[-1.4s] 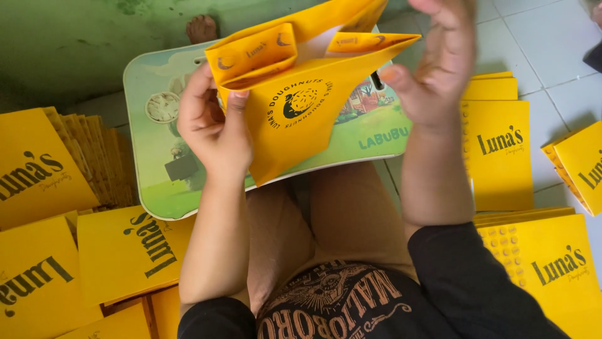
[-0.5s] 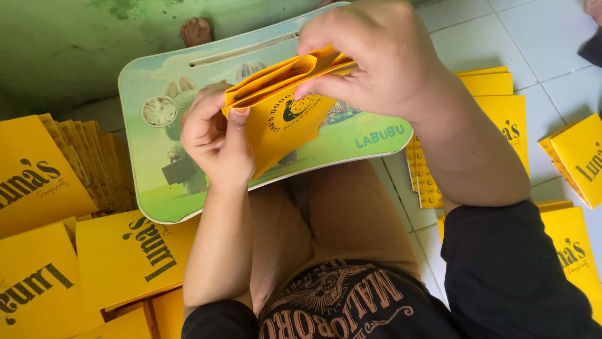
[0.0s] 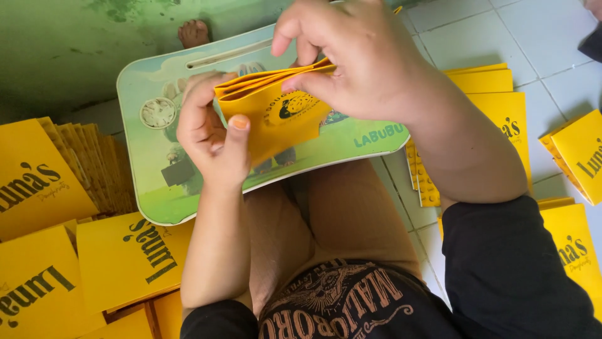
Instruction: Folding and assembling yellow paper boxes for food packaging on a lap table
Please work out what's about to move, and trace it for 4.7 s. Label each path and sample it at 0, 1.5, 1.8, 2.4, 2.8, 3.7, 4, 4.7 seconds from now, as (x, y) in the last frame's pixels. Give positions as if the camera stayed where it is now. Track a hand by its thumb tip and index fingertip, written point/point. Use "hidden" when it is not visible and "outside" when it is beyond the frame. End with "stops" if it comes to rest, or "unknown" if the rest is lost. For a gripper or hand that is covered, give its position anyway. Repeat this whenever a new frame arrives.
yellow paper box with doughnut logo: (282, 109) (281, 109) (283, 103) (281, 107) (284, 114) (285, 94) (286, 120) (297, 146)
left hand: (239, 119)/(231, 83) (169, 82)/(184, 101) (198, 93)/(182, 80) (217, 95)/(200, 102) (215, 89)/(201, 98) (261, 110)/(243, 95) (258, 117)/(215, 93) (295, 128)/(258, 85)
right hand: (275, 82)/(285, 50) (289, 62)/(308, 53) (304, 56)/outside (299, 50)/(310, 65) (287, 66)/(324, 71) (320, 80)/(321, 66) (312, 98)/(330, 58) (305, 132)/(299, 112)

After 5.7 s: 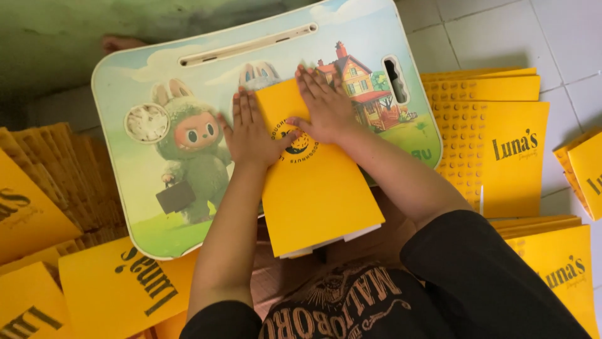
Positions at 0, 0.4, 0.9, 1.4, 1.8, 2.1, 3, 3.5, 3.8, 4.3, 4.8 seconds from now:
yellow paper box with doughnut logo: (306, 168) (307, 168) (305, 165) (308, 173) (307, 162) (330, 142) (317, 151) (320, 154) (329, 160) (348, 202) (347, 215)
left hand: (298, 133)/(251, 94) (302, 130)/(248, 90) (303, 130)/(250, 91) (263, 123)/(217, 119) (255, 121)/(243, 114) (238, 136)/(215, 106) (253, 152)/(246, 144) (252, 167)/(217, 138) (238, 167)/(225, 161) (246, 193)/(220, 188) (250, 201)/(229, 198)
right hand: (285, 119)/(296, 77) (292, 118)/(306, 72) (295, 115)/(319, 73) (319, 131)/(328, 103) (329, 125)/(332, 112) (390, 104)/(398, 65) (370, 125)/(373, 91) (365, 120)/(371, 94) (385, 128)/(418, 83) (381, 187)/(400, 173) (391, 199)/(399, 178)

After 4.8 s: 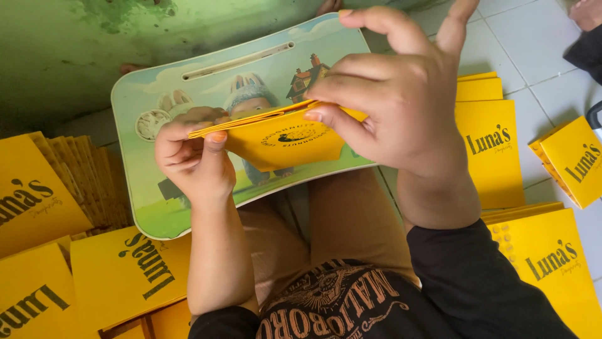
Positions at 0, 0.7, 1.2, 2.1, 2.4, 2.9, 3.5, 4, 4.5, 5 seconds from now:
yellow paper box with doughnut logo: (288, 134) (288, 117) (287, 120) (290, 147) stops
left hand: (218, 131)/(204, 131) (247, 148)/(192, 85) (244, 122)/(230, 116) (257, 168)/(258, 153) (255, 172)/(256, 151) (244, 176)/(254, 152) stops
right hand: (301, 97)/(318, 97) (339, 118)/(341, 44) (320, 94)/(331, 67) (337, 140)/(314, 133) (334, 143)/(314, 133) (327, 131)/(317, 132) stops

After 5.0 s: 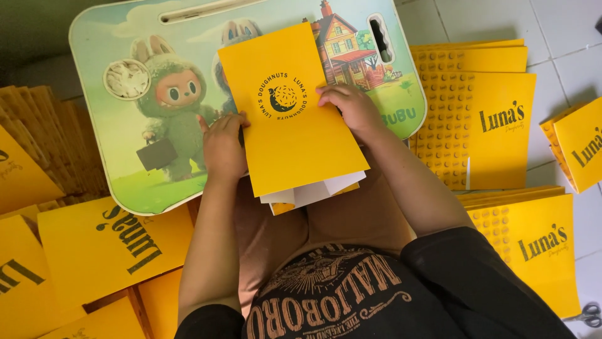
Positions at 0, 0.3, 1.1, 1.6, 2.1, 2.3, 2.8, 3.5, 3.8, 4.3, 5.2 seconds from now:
yellow paper box with doughnut logo: (292, 119) (291, 119) (291, 118) (282, 113) (281, 109) (283, 111) (284, 115) (285, 121) (289, 120) (286, 121) (278, 112)
left hand: (233, 143)/(247, 121) (232, 144)/(246, 122) (232, 136)/(247, 126) (228, 130)/(230, 123) (232, 118)/(231, 114) (234, 117)/(229, 105) (251, 116)/(232, 89) (207, 123)/(208, 103) (244, 120)/(217, 95) (248, 149)/(250, 150) (219, 110)/(216, 107)
right hand: (331, 101)/(323, 103) (332, 100)/(322, 102) (331, 100)/(323, 104) (308, 83)/(328, 48) (312, 86)/(330, 46) (321, 84)/(339, 42) (315, 89)/(329, 40) (321, 100)/(332, 48) (311, 91)/(325, 49) (336, 131)/(335, 136) (338, 98)/(338, 85)

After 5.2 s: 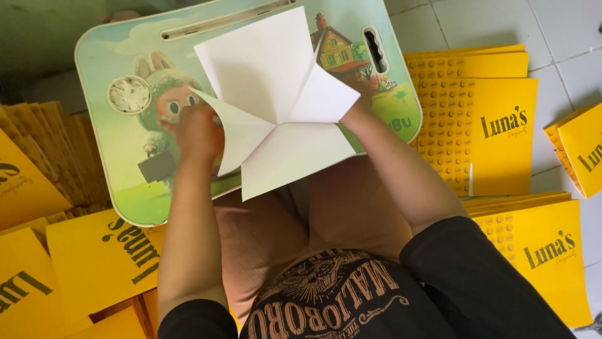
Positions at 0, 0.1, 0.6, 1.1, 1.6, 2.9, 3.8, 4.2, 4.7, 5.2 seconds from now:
left hand: (221, 120)/(218, 117) (204, 114)/(205, 98) (278, 122)/(266, 91) (268, 122)/(267, 93) (287, 134)/(258, 97) (298, 160)/(268, 130) (298, 154)/(267, 127) (297, 154)/(263, 129) (304, 150)/(280, 117) (306, 150)/(287, 121)
right hand: (339, 105)/(338, 93) (336, 101)/(337, 91) (323, 87)/(331, 92) (260, 158)/(237, 133) (287, 148)/(285, 121) (250, 147)/(249, 116) (231, 134)/(227, 108) (253, 135)/(245, 105) (298, 164)/(294, 121) (302, 146)/(299, 104)

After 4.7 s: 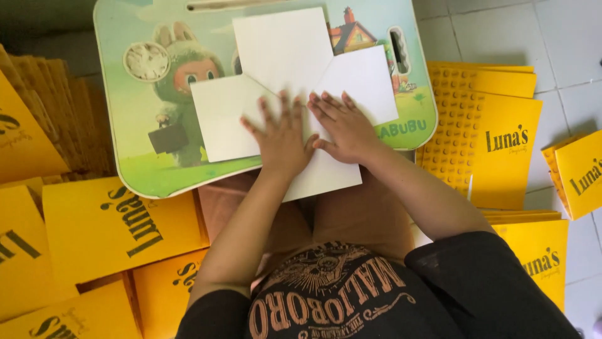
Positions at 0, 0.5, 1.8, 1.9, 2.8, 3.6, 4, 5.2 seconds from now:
yellow paper box with doughnut logo: (295, 102) (294, 104) (292, 106) (292, 107) (294, 100) (293, 103) (289, 100) (281, 100)
left hand: (317, 135)/(296, 99) (318, 135)/(303, 104) (319, 135)/(316, 106) (318, 136)/(315, 108) (341, 123)/(326, 94) (331, 128)/(319, 104) (290, 106)/(292, 90) (326, 110)/(331, 87)
right hand: (308, 148)/(309, 106) (315, 131)/(315, 90) (314, 93)/(325, 71) (307, 85)/(322, 75) (349, 95)/(354, 73) (328, 127)/(323, 98) (311, 133)/(306, 110) (338, 128)/(329, 110)

